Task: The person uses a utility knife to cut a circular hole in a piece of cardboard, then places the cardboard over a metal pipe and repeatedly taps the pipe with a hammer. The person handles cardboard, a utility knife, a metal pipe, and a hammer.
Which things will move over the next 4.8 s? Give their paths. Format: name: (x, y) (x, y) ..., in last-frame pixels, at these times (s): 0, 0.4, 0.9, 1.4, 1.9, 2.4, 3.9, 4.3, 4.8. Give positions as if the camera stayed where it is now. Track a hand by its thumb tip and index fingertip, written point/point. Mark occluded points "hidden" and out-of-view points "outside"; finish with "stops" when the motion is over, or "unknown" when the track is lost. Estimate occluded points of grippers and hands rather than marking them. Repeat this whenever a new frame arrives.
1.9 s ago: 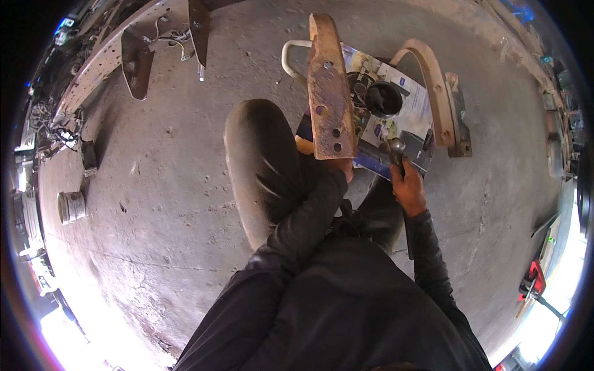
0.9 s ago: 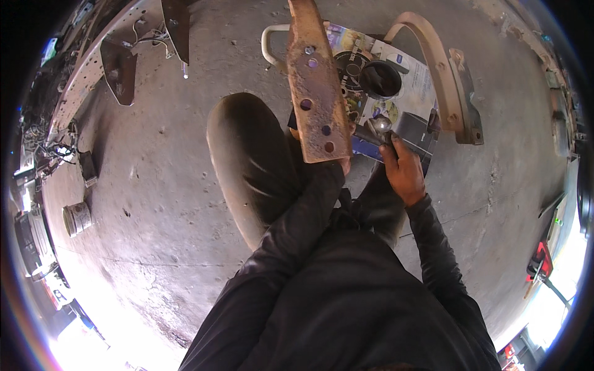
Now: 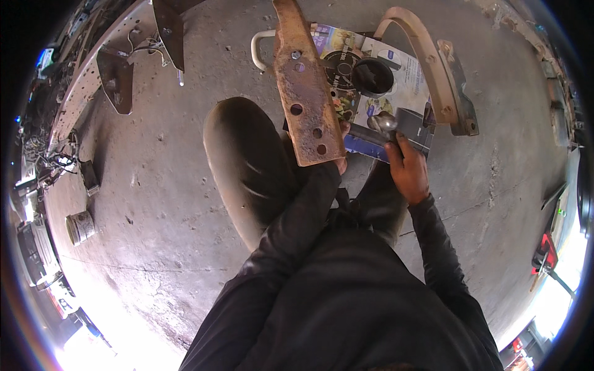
ball-peen hammer: (388, 130) (387, 136) (387, 130) (399, 139) (403, 134) (401, 134) (408, 129) (408, 127) (421, 121)
left hand: (341, 123)/(337, 119) (347, 122)/(343, 121) (357, 130)/(351, 129) (358, 131)/(349, 128) (357, 132)/(350, 128) (385, 170)/(382, 168) (378, 134)/(372, 120) (377, 130)/(372, 115) (385, 128)/(378, 112)
right hand: (388, 147)/(393, 133) (388, 150)/(394, 138) (389, 147)/(395, 136) (396, 150)/(402, 142) (403, 146)/(408, 137) (399, 148)/(405, 137) (407, 140)/(414, 132) (408, 137)/(415, 131) (416, 132)/(421, 123)

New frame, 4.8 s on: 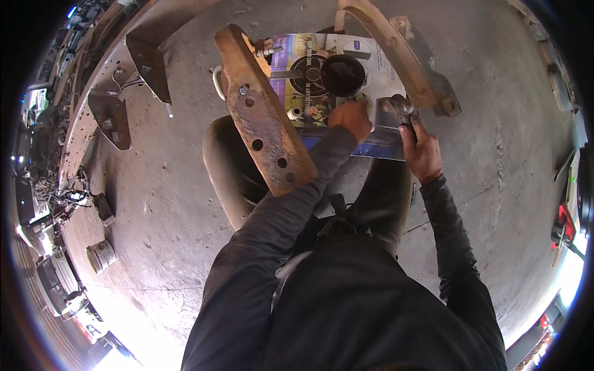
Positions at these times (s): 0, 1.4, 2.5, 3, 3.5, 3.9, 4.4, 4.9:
ball-peen hammer: (404, 113) (411, 118) (403, 115) (411, 117) (410, 115) (414, 113) (410, 115) (426, 112)
left hand: (370, 126)/(360, 110) (368, 129)/(361, 109) (378, 122)/(372, 103) (378, 124)/(369, 103) (386, 118)/(373, 101) (385, 120)/(371, 102) (386, 120)/(374, 100) (388, 120)/(376, 99)
right hand: (400, 126)/(405, 115) (407, 127)/(411, 121) (404, 125)/(408, 121) (409, 122)/(411, 119) (407, 123)/(410, 119) (412, 118)/(414, 114) (407, 112)/(409, 113) (416, 106)/(415, 99)

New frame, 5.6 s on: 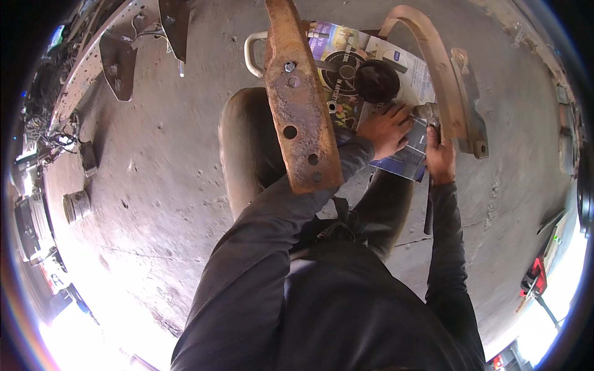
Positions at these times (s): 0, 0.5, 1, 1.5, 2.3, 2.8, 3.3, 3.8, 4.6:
ball-peen hammer: (432, 120) (434, 118) (434, 113) (435, 123) (432, 105) (429, 95) (438, 102) (438, 103) (435, 120)
right hand: (429, 128)/(432, 125) (436, 129)/(435, 136) (438, 126)/(438, 131) (432, 113)/(438, 105) (435, 106)/(438, 104) (432, 108)/(431, 119) (436, 122)/(439, 118) (443, 120)/(440, 131) (442, 132)/(439, 133)

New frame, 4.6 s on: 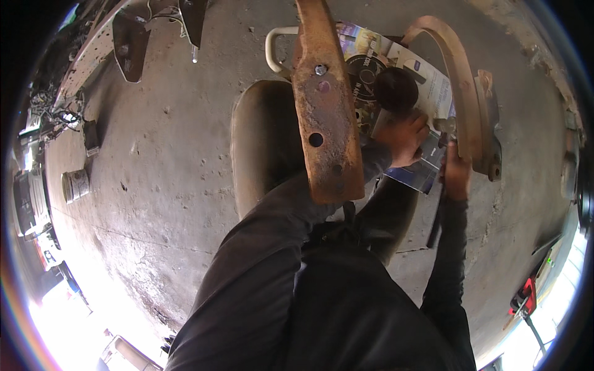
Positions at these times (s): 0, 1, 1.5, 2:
ball-peen hammer: (448, 132) (449, 132) (451, 109) (446, 104)
right hand: (454, 144)/(450, 144) (454, 148)/(446, 155) (454, 134)/(452, 134) (453, 124)/(452, 126)

